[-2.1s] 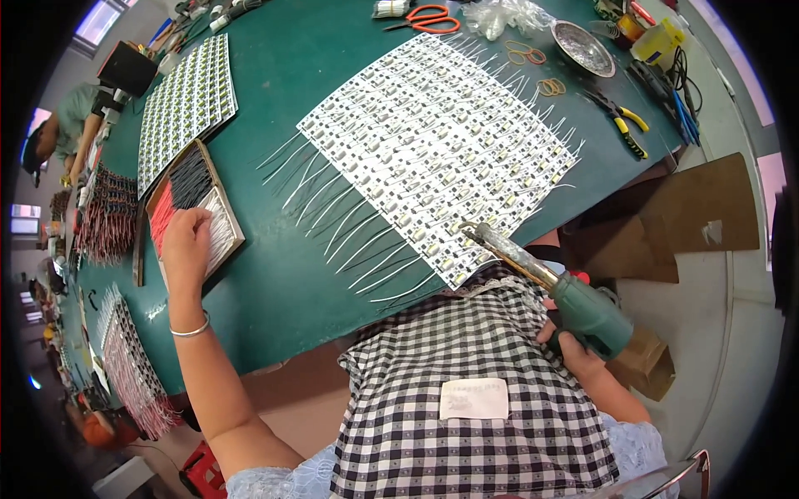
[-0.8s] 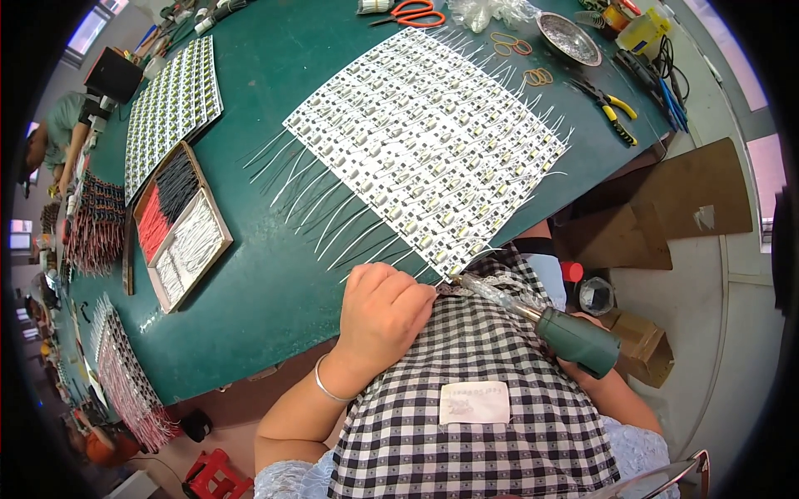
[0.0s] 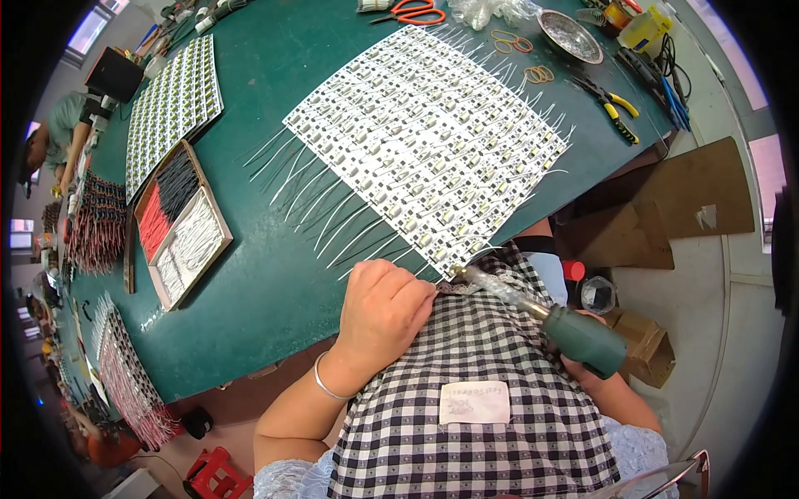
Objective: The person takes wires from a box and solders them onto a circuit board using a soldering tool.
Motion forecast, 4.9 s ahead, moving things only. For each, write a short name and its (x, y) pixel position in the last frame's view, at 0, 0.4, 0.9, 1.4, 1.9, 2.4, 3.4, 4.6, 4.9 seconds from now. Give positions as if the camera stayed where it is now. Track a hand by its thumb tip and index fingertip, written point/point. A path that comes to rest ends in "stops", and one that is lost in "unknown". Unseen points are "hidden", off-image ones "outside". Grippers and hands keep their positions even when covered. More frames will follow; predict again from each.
green soldering gun: (564, 329) (577, 311) (598, 290) (632, 259) (635, 192) (612, 176) (611, 196) (586, 199) (487, 194)
short white wire: (439, 282) (440, 281) (428, 296) (428, 296) (428, 296) (428, 296) (428, 296) (428, 296) hidden
bunch of red wires: hidden hidden hidden hidden (162, 207) (168, 215) (163, 217) (276, 219) (278, 190)
left hand: (424, 296)/(427, 293) (431, 296)/(430, 293) (261, 291)/(257, 292) (180, 183)/(178, 175) (166, 205)/(163, 196) (166, 225)/(168, 210) (162, 215)/(158, 212) (264, 223)/(276, 210) (507, 291)/(508, 283)
right hand: (548, 359)/(557, 320) (557, 345)/(554, 318) (583, 332)/(582, 289) (611, 300)/(601, 259) (622, 233)/(604, 199) (605, 211)/(596, 181) (602, 226)/(590, 197) (567, 241)/(570, 193) (494, 245)/(509, 184)

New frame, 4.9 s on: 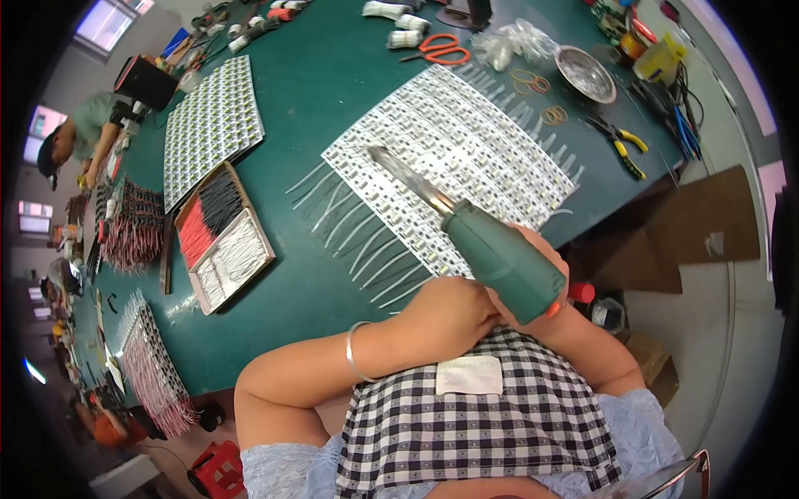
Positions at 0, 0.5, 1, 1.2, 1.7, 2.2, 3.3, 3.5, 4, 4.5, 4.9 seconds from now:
green soldering gun: (481, 237) (556, 156) (475, 161) (472, 170) hidden hidden (425, 180) (423, 181) (447, 184) (445, 194) (438, 193)
bunch of red wires: (304, 221) (308, 185) (327, 170) (330, 171) (332, 171) (333, 172) (331, 171) (331, 171) (331, 171) (341, 178) (341, 178)
left hand: (497, 319)/(499, 311) (306, 188)/(312, 177) (317, 179)/(321, 175) (320, 181)/(327, 177) (322, 181)/(329, 178) (322, 182)/(330, 178) (321, 180)/(328, 175) (321, 180)/(328, 175) (323, 179)/(329, 175) (332, 187)/(337, 183) (333, 187)/(338, 184)
right hand: (485, 280)/(499, 230) (563, 196)/(555, 172) (471, 209)/(470, 167) (480, 196)/(473, 148) unknown

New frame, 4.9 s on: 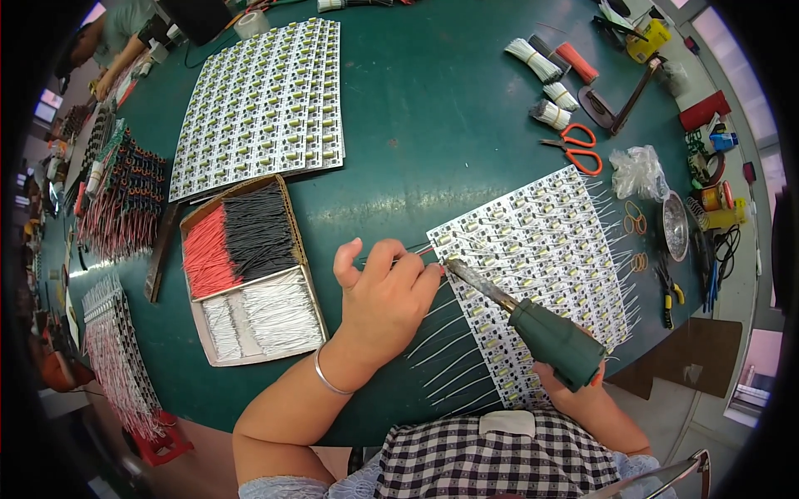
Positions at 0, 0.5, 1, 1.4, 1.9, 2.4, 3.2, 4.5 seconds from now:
green soldering gun: (537, 326) (562, 336) (544, 341) (549, 342) (563, 350) (547, 356) (564, 362) (564, 375)
bunch of red wires: (441, 268) (442, 276) (448, 287) (447, 288) (454, 298) (456, 304) (460, 310) (461, 321)
left hand: (426, 275)/(434, 274) (425, 281)/(435, 279) (431, 296)/(442, 293) (433, 294)/(440, 294) (436, 304)/(446, 302) (441, 310)/(449, 309) (443, 317)/(453, 315) (446, 329)/(457, 328)
right hand: (536, 364)/(533, 340) (548, 377)/(551, 351) (540, 381)/(539, 359) (542, 380)/(541, 358) (549, 391)/(550, 369) (542, 393)/(544, 368) (551, 397)/(554, 377) (551, 406)/(553, 387)

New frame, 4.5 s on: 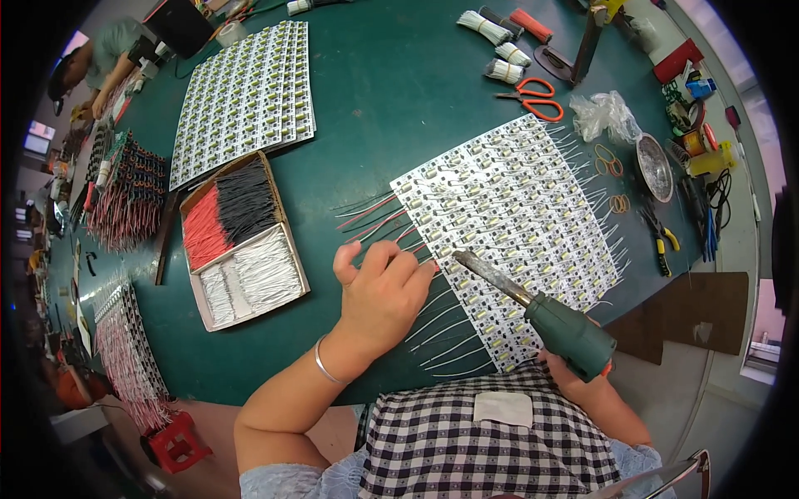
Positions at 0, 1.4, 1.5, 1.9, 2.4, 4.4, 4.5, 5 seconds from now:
green soldering gun: (552, 321) (557, 354) (546, 358) (541, 354) (543, 359) (540, 357) (535, 354) (566, 356)
bunch of red wires: (433, 266) (445, 286) (450, 295) (449, 293) hidden (449, 292) (449, 293) (450, 299)
left hand: (420, 275)/(429, 272) (429, 294)/(440, 292) (431, 303)/(444, 299) (434, 301)/(445, 299) unknown
right hand: (542, 355)/(541, 334) (549, 375)/(547, 347) (543, 374)/(538, 350) (525, 374)/(527, 350) (541, 383)/(527, 351) (523, 383)/(532, 351) (522, 387)/(533, 349) (547, 384)/(550, 354)

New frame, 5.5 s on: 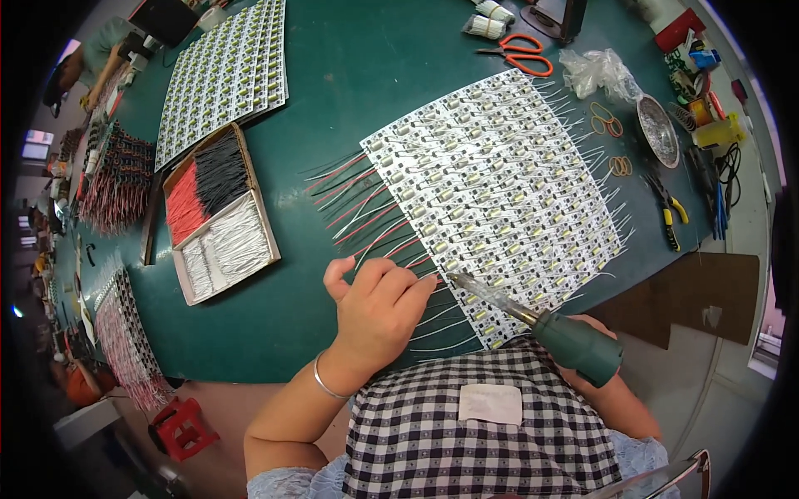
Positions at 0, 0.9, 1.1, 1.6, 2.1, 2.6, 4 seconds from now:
green soldering gun: (557, 334) (554, 327) (571, 325) (696, 224) hidden (583, 314) (569, 324)
bunch of red wires: (436, 278) (436, 278) (436, 277) (433, 278) (434, 303) (447, 293) hidden
left hand: (418, 287)/(429, 283) (423, 289)/(433, 285) (423, 288)/(433, 282) (419, 286)/(428, 282) (419, 310)/(429, 311) (435, 306)/(444, 301) unknown
right hand: (554, 355)/(554, 336) (550, 353)/(557, 311) (558, 350)/(562, 310) (686, 283)/(677, 219) unknown

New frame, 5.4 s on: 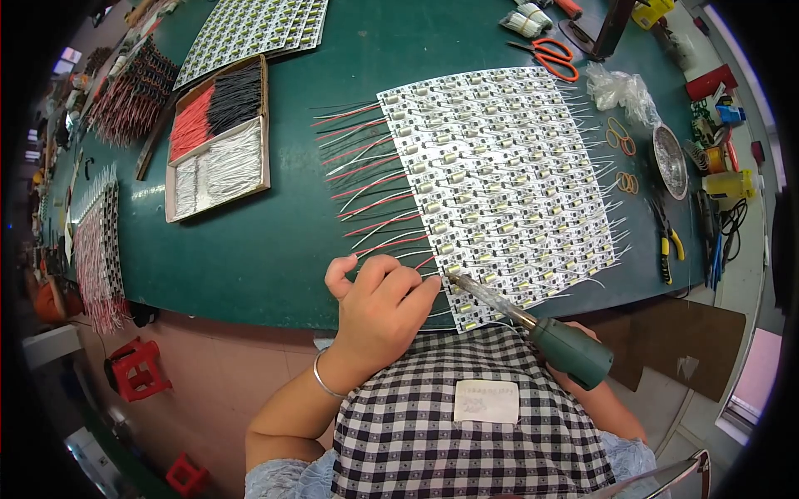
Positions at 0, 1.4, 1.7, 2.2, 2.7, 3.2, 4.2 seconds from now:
green soldering gun: (553, 341) (566, 339) (558, 339) (553, 332) (576, 321) (587, 306) (572, 317)
right hand: (537, 352)/(542, 326) (543, 359)/(548, 333) (538, 355)/(543, 332) (542, 363)/(547, 322) (552, 336)/(548, 325) (571, 335)/(565, 300) (552, 340)/(552, 318)

